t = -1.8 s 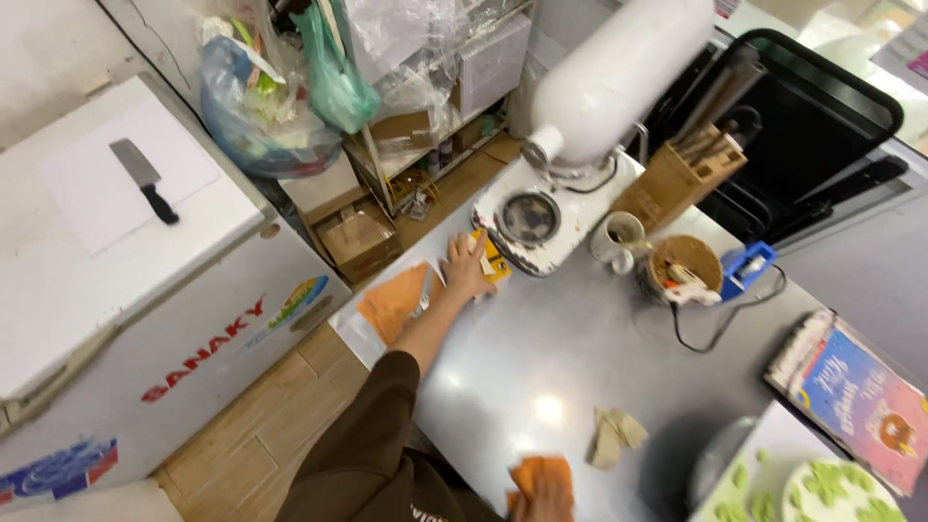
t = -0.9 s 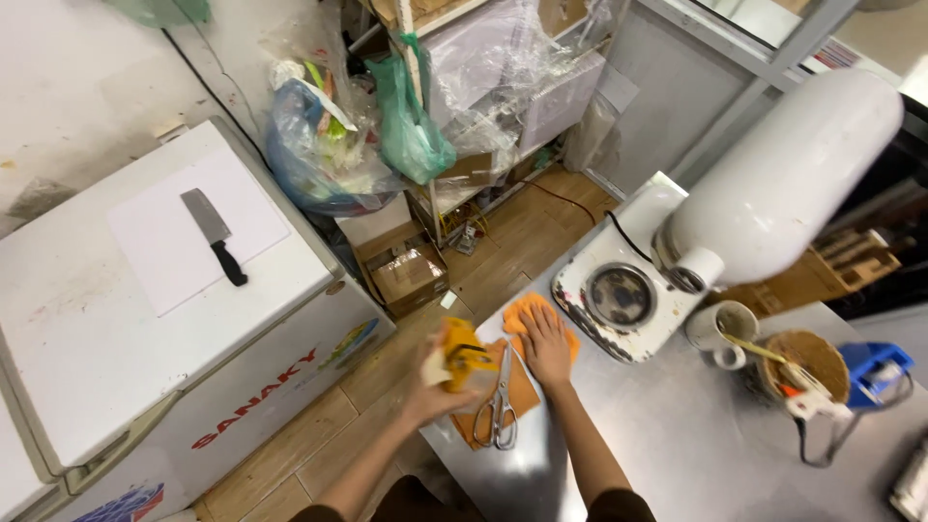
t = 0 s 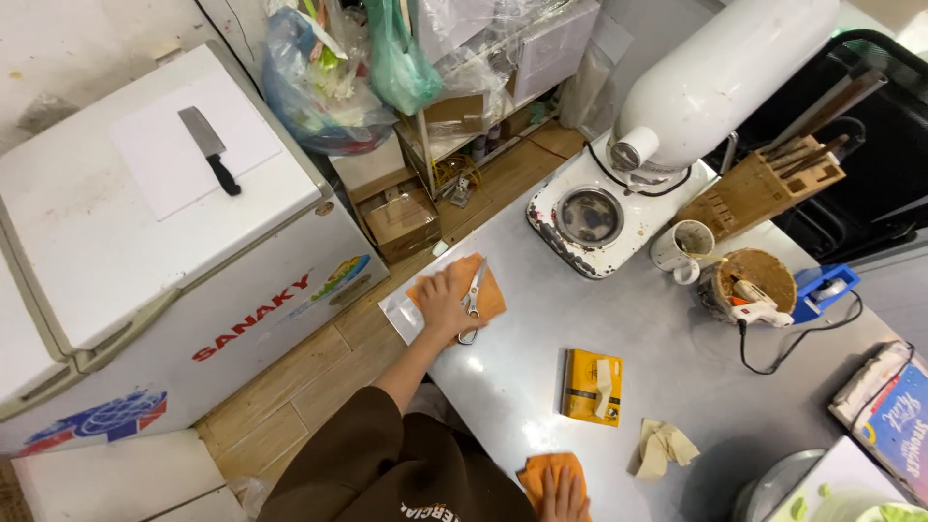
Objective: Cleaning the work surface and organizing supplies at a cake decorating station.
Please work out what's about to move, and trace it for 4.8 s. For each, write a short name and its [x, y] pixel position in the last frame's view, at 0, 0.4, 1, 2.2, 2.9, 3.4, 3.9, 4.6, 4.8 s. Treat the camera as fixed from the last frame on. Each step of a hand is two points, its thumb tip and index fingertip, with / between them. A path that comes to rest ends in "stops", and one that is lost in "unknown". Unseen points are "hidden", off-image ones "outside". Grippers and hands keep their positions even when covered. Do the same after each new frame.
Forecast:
orange cleaning cloth: [552, 481] [532, 318] [448, 323] [550, 492] [455, 244] outside [612, 488] [624, 332] [583, 330]
metal scissors with orange cloth: [463, 296] [425, 300] [277, 230] [363, 243] [379, 265] [494, 278] stops
yellow tissue pack: [592, 387] [592, 387] [592, 387] [592, 387] [592, 387] [592, 387] [601, 393] [602, 222] [587, 211]
left hand: [488, 321]/[447, 264] [436, 311]/[429, 291] [285, 237]/[282, 230] [365, 247]/[365, 237] [390, 257]/[386, 247] [506, 283]/[501, 259] [584, 416]/[657, 408] [606, 247]/[635, 215] [595, 308]/[627, 271]
right hand: [534, 469]/[547, 446] [517, 304]/[538, 294] [462, 321]/[471, 311] [565, 480]/[564, 465] [445, 256]/[443, 240] outside/[614, 507] [608, 468]/[628, 474] [610, 318]/[620, 295] [557, 313]/[568, 298]

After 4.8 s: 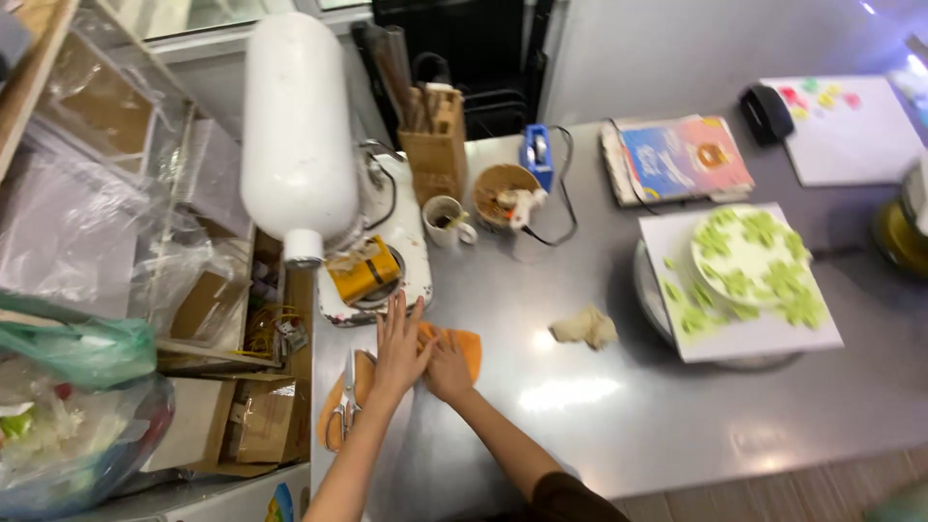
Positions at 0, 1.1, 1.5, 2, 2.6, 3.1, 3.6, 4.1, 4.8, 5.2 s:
orange cleaning cloth: [451, 352] outside [911, 350] [917, 318] [768, 230] [827, 411] [726, 374] [449, 306] [440, 389] [444, 365]
crumpled beige tissue: [584, 329] [584, 329] [584, 329] hidden hidden hidden [584, 352] [373, 381] [351, 292] [357, 297]
green flower cake on board and turntable: [744, 271] [745, 268] [744, 270] [666, 268] [648, 248] [639, 249] [607, 265] stops
left hand: [433, 340]/[416, 296] [734, 359]/[722, 350] [736, 362]/[717, 347] [666, 360]/[651, 350] [651, 335]/[641, 331] [655, 351]/[618, 330] [583, 367]/[580, 361] [361, 413]/[360, 402] [353, 298]/[352, 291] [364, 328]/[353, 315]
right hand: [422, 366]/[416, 347] outside [874, 342]/[883, 320] [878, 315]/[879, 297] [745, 232]/[743, 209] [792, 429]/[774, 415] [679, 396]/[673, 373] [425, 318]/[419, 293] [424, 408]/[410, 390] [431, 379]/[416, 364]

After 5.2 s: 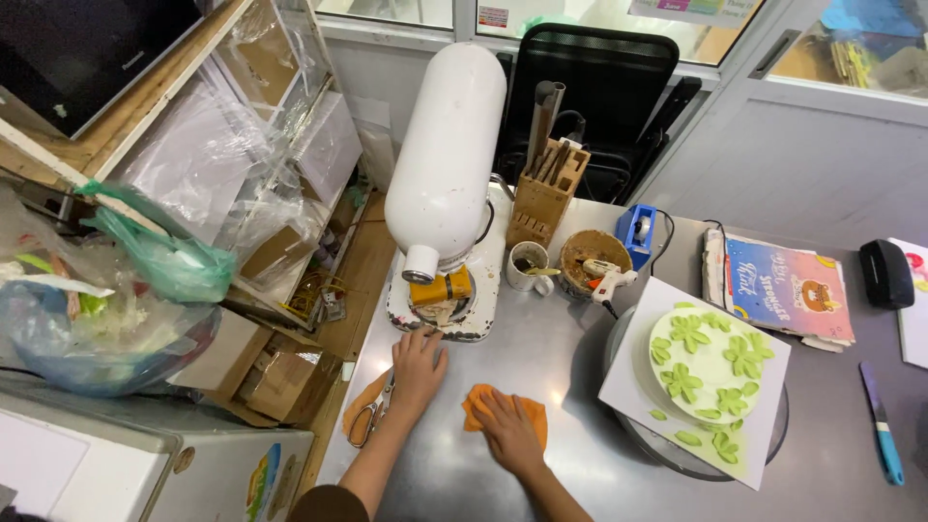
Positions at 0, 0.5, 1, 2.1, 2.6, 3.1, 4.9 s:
orange cleaning cloth: [505, 415] [535, 371] [571, 480] [568, 486] [572, 472] [577, 458] hidden
wicker basket with glue gun: [594, 264] [594, 264] [594, 264] [594, 264] [583, 251] [588, 227] [588, 227]
left hand: [446, 352]/[440, 335] [478, 367]/[474, 345] [571, 207]/[545, 164] [574, 308]/[574, 326] [574, 266]/[582, 274] [549, 302]/[539, 292] [557, 284]/[524, 245]
right hand: [487, 424]/[478, 402] [512, 377]/[511, 357] [545, 482]/[548, 465] [543, 490]/[543, 478] unknown

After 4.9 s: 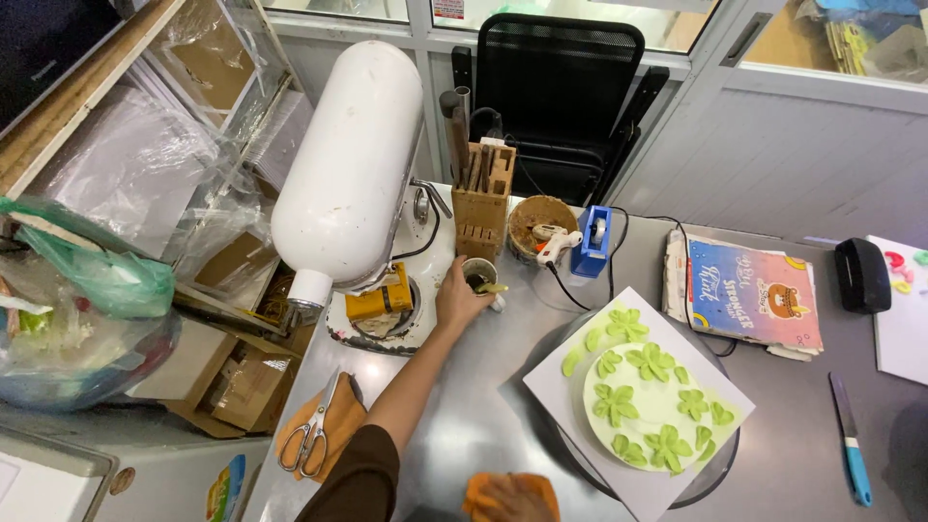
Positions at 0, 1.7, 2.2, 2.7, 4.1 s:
orange cleaning cloth: hidden outside [281, 415] outside outside
metal scissors with orange cloth: [319, 426] [326, 422] [229, 492] [268, 460] [331, 414]
left hand: [496, 295]/[461, 254] [335, 472]/[290, 426] outside/[175, 490] [247, 483]/[226, 446] outside/[594, 501]

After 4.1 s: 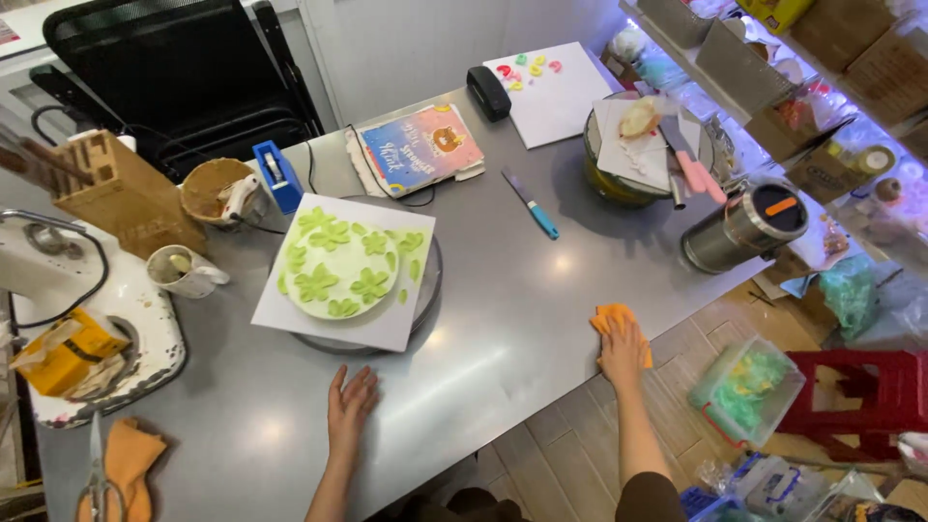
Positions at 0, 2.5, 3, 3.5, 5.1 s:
orange cleaning cloth: [621, 332] [297, 175] [313, 214] [524, 375] [561, 232]
green flower cake on board and turntable: [342, 268] hidden hidden [195, 411] [191, 368]
blue-handled spatula: [531, 204] [531, 204] [531, 204] [531, 204] [444, 319]
right hand: [598, 332]/[605, 313] [278, 176]/[276, 159] [295, 222]/[288, 205] [511, 387]/[503, 370] [549, 244]/[539, 228]

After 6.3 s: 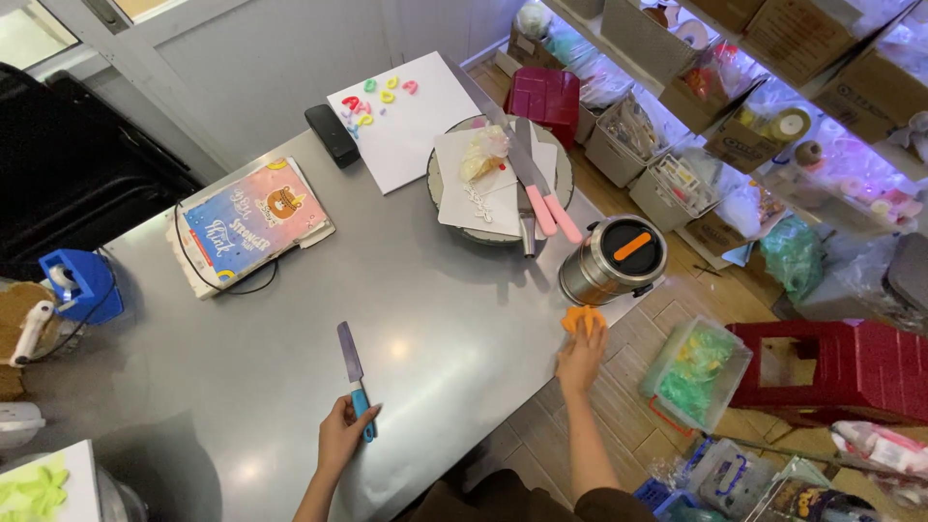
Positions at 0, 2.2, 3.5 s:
orange cleaning cloth: [584, 322] [528, 372] outside
blue-handled spatula: [357, 381] [341, 419] hidden
left hand: [376, 407]/[361, 405] [511, 407]/[496, 382] outside
right hand: [570, 337]/[581, 315] [511, 413]/[493, 406] outside

